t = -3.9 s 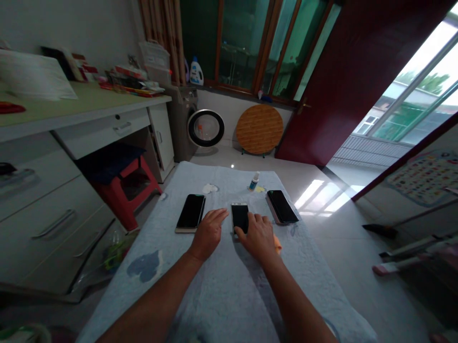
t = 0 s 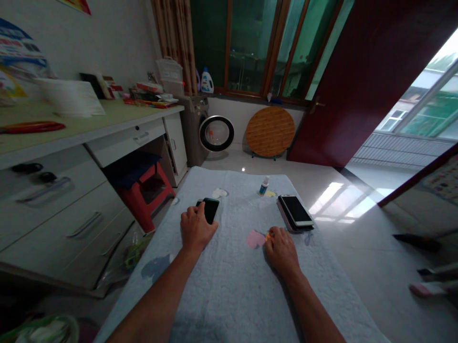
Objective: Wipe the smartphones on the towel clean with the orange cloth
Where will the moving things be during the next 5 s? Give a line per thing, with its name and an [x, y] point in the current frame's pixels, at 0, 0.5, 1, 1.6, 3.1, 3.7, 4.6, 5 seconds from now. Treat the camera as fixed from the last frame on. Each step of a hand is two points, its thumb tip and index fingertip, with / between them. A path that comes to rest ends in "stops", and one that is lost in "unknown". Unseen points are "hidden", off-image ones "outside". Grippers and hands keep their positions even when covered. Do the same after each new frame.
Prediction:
black smartphone: [206, 214] [236, 232] [247, 241] [245, 234] stops
orange cloth: [270, 237] [262, 236] [262, 239] [249, 248] [237, 251] [246, 226] [240, 214] [230, 216]
left hand: [212, 219]/[204, 203] [238, 243]/[237, 224] [247, 271]/[248, 235] [248, 255]/[244, 232] stops
right hand: [272, 239]/[269, 236] [264, 235]/[261, 229] [267, 237]/[265, 240] [252, 247]/[247, 249] [246, 250]/[242, 257] [255, 225]/[248, 226] [249, 213]/[244, 214] [239, 214]/[235, 217]

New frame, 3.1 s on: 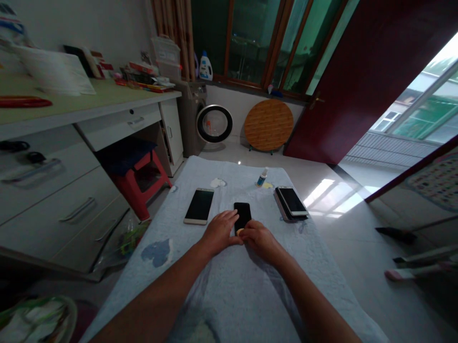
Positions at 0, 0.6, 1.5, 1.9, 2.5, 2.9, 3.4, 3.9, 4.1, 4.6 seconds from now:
orange cloth: [241, 232] [249, 212] [245, 202] [235, 203] [238, 229] [242, 207] [238, 202] [238, 209] [236, 218] [242, 234]
right hand: [245, 235]/[240, 242] [253, 213]/[246, 214] [247, 202]/[242, 203] [237, 203]/[233, 205] [239, 234]/[236, 239] [246, 207]/[241, 208] [241, 201]/[237, 203] [241, 209]/[235, 211] [239, 220]/[234, 224] [244, 237]/[241, 243]

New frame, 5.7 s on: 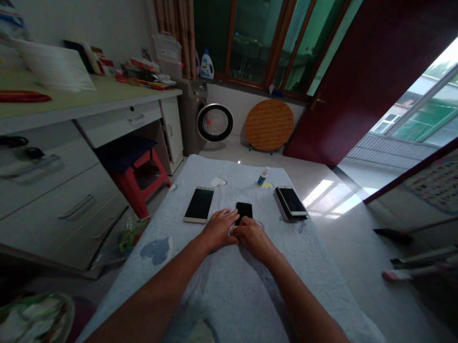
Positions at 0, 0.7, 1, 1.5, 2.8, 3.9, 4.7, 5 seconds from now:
orange cloth: [235, 232] [254, 234] [250, 219] [244, 209] [246, 203] stops
right hand: [236, 233]/[235, 239] [258, 236]/[250, 237] [254, 219]/[248, 221] [244, 213]/[241, 216] [247, 204]/[243, 206] [248, 202]/[245, 205] [254, 202]/[250, 205] [249, 201]/[246, 204]

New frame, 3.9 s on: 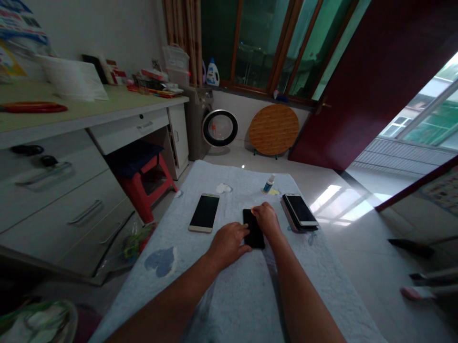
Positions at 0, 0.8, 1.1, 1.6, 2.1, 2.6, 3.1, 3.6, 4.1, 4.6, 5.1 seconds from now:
orange cloth: [253, 211] [258, 211] [255, 210] [255, 210] [258, 217] [259, 224] [258, 224] [258, 223] [258, 222] [258, 222] [257, 216]
right hand: [254, 210]/[251, 213] [261, 211]/[256, 213] [256, 210]/[253, 212] [257, 210]/[252, 211] [259, 216]/[256, 220] [259, 227]/[253, 212] [258, 226]/[253, 212] [258, 225]/[253, 212] [257, 226]/[252, 212] [258, 224]/[253, 212] [258, 218]/[256, 218]

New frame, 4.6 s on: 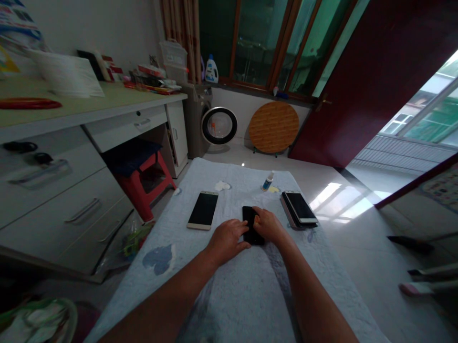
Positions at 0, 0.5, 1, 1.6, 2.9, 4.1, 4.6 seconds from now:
orange cloth: [257, 219] [256, 214] [243, 206] [254, 207] [244, 206] [246, 238] [261, 239]
right hand: [257, 222]/[252, 209] [257, 216]/[255, 216] [245, 205]/[243, 206] [258, 206]/[254, 206] [247, 205]/[244, 207] [247, 233]/[243, 238] [264, 240]/[258, 242]

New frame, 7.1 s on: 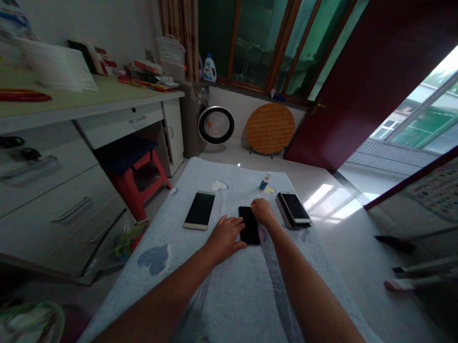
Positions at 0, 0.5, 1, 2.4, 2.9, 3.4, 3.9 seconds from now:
right hand: [254, 205]/[252, 207] [238, 204]/[237, 206] [249, 204]/[248, 207] [263, 236]/[260, 240] [262, 228]/[259, 230] [252, 203]/[249, 202] [240, 206]/[237, 208]

